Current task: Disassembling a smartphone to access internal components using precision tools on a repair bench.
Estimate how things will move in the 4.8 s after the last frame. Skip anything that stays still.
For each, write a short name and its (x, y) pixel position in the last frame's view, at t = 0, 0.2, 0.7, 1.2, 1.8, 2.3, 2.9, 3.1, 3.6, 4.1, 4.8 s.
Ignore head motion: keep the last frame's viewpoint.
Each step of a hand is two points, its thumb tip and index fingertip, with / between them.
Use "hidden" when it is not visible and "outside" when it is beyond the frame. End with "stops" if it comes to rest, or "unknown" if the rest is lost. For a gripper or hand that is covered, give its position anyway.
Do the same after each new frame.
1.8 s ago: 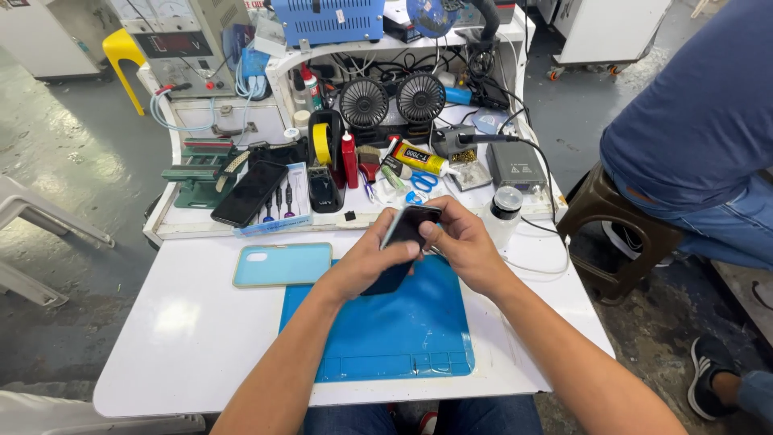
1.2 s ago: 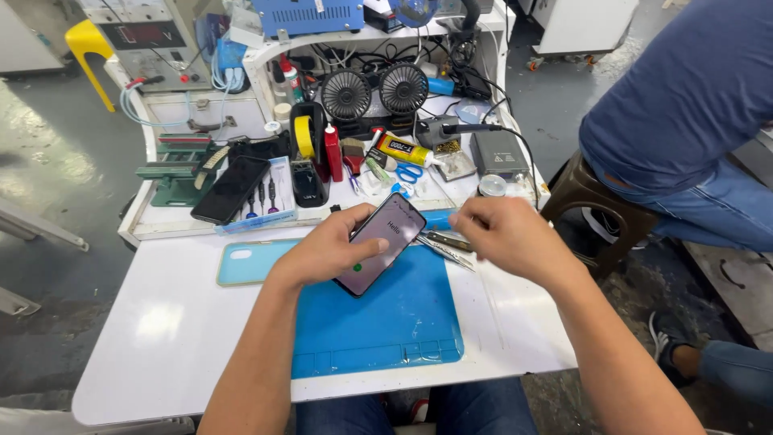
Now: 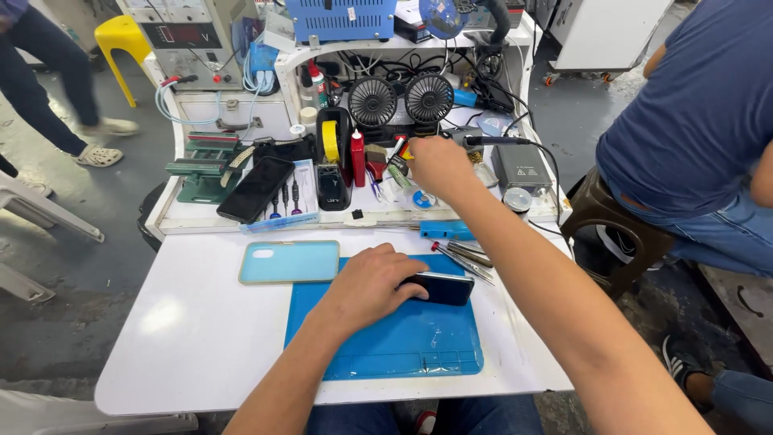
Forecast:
SIM ejector with black tag: (399, 163) (395, 159) (466, 212) (481, 269) (475, 280) (471, 289) (474, 268) (474, 257) (466, 266) (417, 180) (406, 181)
left hand: (421, 292)/(425, 274) (425, 291)/(428, 268) (427, 290)/(431, 274) (433, 291)/(435, 274) (435, 290)/(436, 272) (435, 290)/(437, 273) (435, 290)/(436, 273) (435, 290)/(435, 273) (436, 291)/(436, 275) (436, 291)/(437, 277) (423, 282)/(426, 272)
right hand: (416, 163)/(416, 159) (414, 166)/(414, 161) (454, 228)/(455, 226) (473, 285)/(470, 269) (473, 292)/(465, 277) (476, 294)/(462, 282) (471, 287)/(463, 274) (470, 284)/(466, 270) (469, 285)/(462, 253) (430, 188)/(429, 182) (456, 276)/(444, 278)

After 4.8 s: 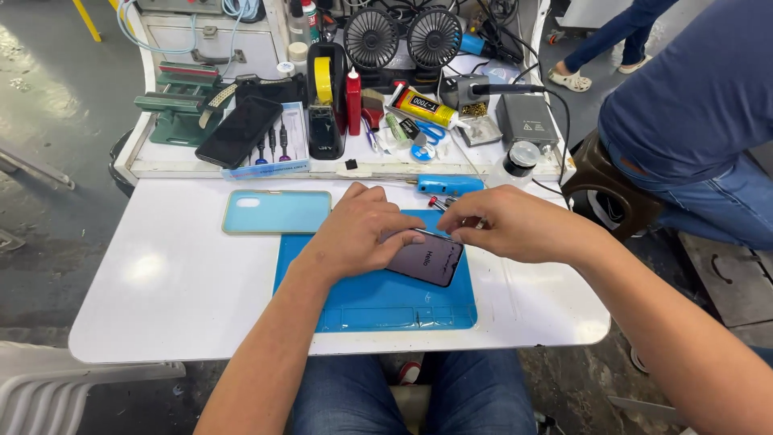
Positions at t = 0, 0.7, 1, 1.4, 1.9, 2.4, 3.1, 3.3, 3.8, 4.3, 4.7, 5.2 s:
smartphone with Hello screen: (418, 256) (418, 266) (420, 270) (418, 272) (416, 272) (418, 272) (400, 244) (422, 252) (391, 242) (410, 237) (426, 235) (419, 236)
small SIM card tray: hidden (440, 243) (447, 246) (452, 247) (410, 175) (310, 199) (321, 209) stops
dark-handled precision knife: (475, 205) (475, 205) (475, 205) (475, 205) (475, 205) (475, 205) (475, 205) (475, 205) (481, 212) (524, 231) (480, 253) (516, 247)
left hand: (420, 237)/(424, 227) (427, 244)/(426, 235) (429, 249)/(428, 240) (429, 250)/(428, 243) (427, 248)/(425, 242) (423, 246)/(425, 244) (400, 236)/(400, 217) (389, 259)/(408, 233) (382, 224)/(357, 196) (417, 216)/(404, 194) (463, 240)/(422, 191) (415, 235)/(400, 170)
right hand: (458, 231)/(444, 233) (457, 247)/(451, 251) (456, 249)/(453, 254) (452, 237)/(444, 246) (419, 166)/(415, 171) (312, 185)/(311, 186) unknown

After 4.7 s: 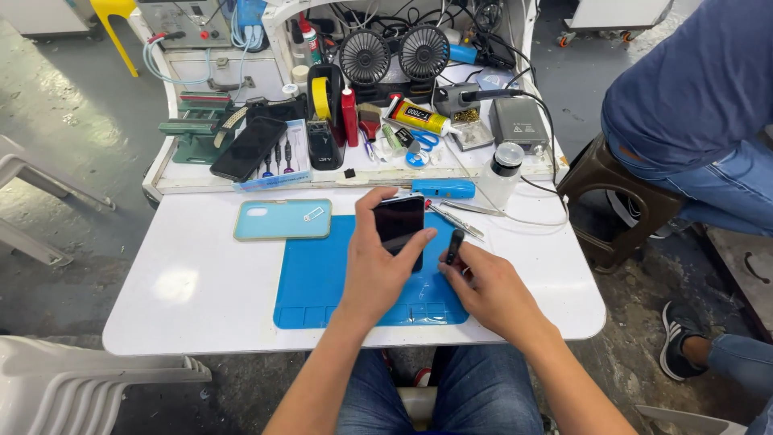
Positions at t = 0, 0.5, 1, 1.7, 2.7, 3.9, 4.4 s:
smartphone with Hello screen: (400, 232) (395, 233) (395, 231) (403, 230) (407, 246) stops
dark-handled precision knife: (454, 248) (488, 241) (488, 243) (485, 248) (495, 220) (447, 201) (440, 207)
left hand: (434, 235)/(394, 192) (391, 232)/(374, 174) (389, 245)/(371, 170) (432, 242)/(384, 178) (410, 248)/(427, 222) (414, 250)/(417, 231) (413, 251)/(415, 234)
right hand: (446, 269)/(445, 262) (454, 256)/(453, 249) (453, 258)/(451, 255) (454, 259)/(452, 255) (461, 227)/(458, 228) (474, 211)/(477, 216) (467, 205)/(470, 207)

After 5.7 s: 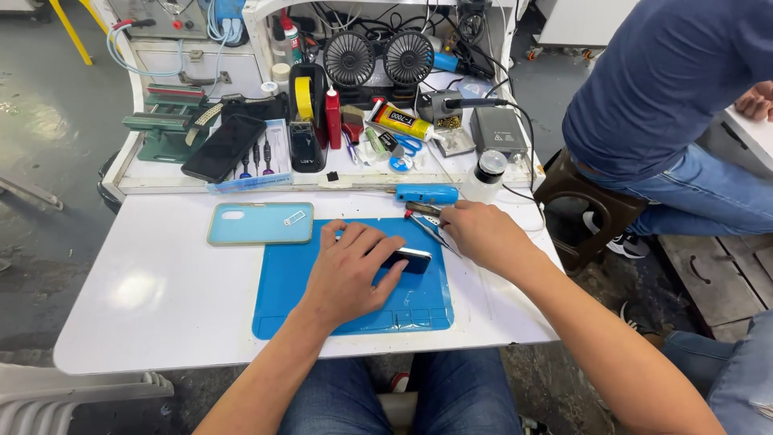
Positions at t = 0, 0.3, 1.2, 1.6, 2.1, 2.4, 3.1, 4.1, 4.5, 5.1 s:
thin silver pry tool: (436, 230) (440, 229) (461, 235) (460, 235) (445, 270) (453, 252) (439, 281) (438, 261) (444, 263) (446, 267)
right hand: (452, 230)/(447, 223) (455, 236)/(452, 229) (448, 244)/(445, 239) (440, 244)/(443, 240) (433, 264)/(431, 264) (441, 252)/(440, 252) (432, 265)/(430, 266) (435, 255)/(429, 258) (434, 250)/(429, 254) (432, 258)/(427, 262)

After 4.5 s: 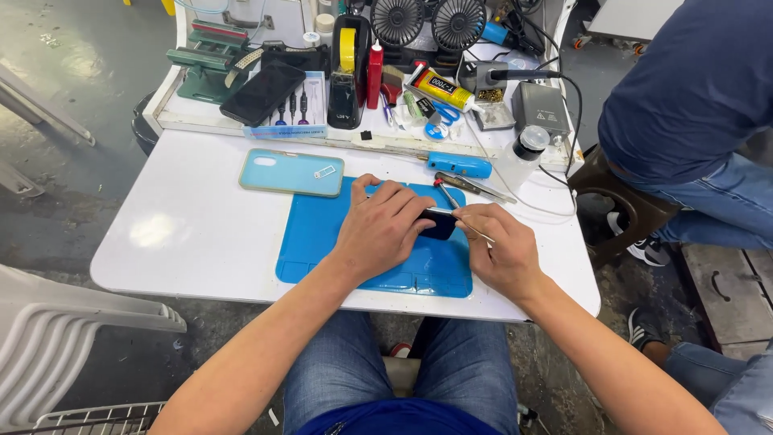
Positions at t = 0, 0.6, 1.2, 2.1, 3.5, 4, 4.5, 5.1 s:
smartphone with Hello screen: (422, 222) (421, 221) (421, 222) (409, 217) (402, 216) (400, 216) (397, 215) (387, 216)
thin silver pry tool: (476, 230) (477, 234) (476, 239) (479, 212) (450, 239) (421, 193) (415, 190) (409, 209)
left hand: (432, 219)/(430, 205) (431, 219)/(431, 204) (432, 219)/(429, 204) (397, 208)/(391, 198) (393, 210)/(385, 205) stops
right hand: (464, 218)/(459, 221) (461, 226)/(457, 229) (457, 223)/(452, 226) (464, 213)/(454, 209) (443, 226)/(425, 218) (412, 196)/(404, 194) (402, 196)/(394, 194) (397, 205)/(381, 202)

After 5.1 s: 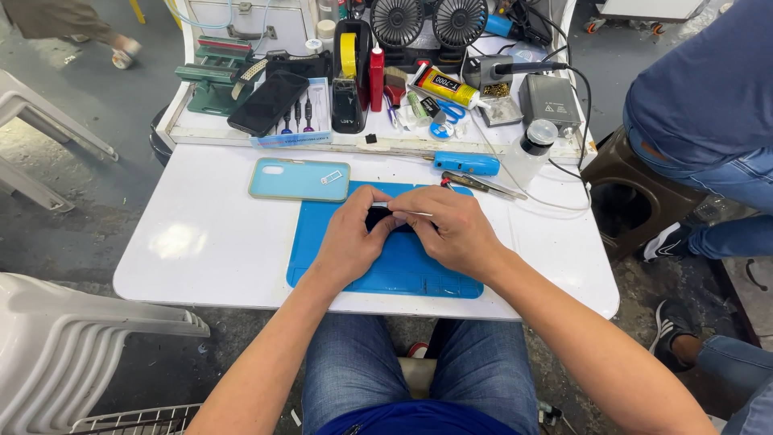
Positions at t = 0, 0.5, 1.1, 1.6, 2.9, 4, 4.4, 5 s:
smartphone with Hello screen: (394, 221) (377, 217) (387, 217) (373, 218) (448, 196) (442, 195) stops
thin silver pry tool: (414, 214) (410, 245) (403, 250) (392, 212) (523, 188) (488, 198) (483, 206) (484, 164)
left hand: (399, 215)/(390, 211) (392, 213)/(392, 207) (387, 217)/(391, 208) (389, 217)/(387, 203) (467, 198)/(466, 170) (467, 199)/(466, 170) (470, 198)/(462, 167) (469, 198)/(409, 123)
right hand: (402, 210)/(386, 208) (395, 225)/(377, 219) (388, 227)/(369, 223) (386, 211)/(370, 207) (506, 183)/(492, 175) (479, 185)/(462, 187) (479, 184)/(462, 184) (459, 171)/(449, 166)

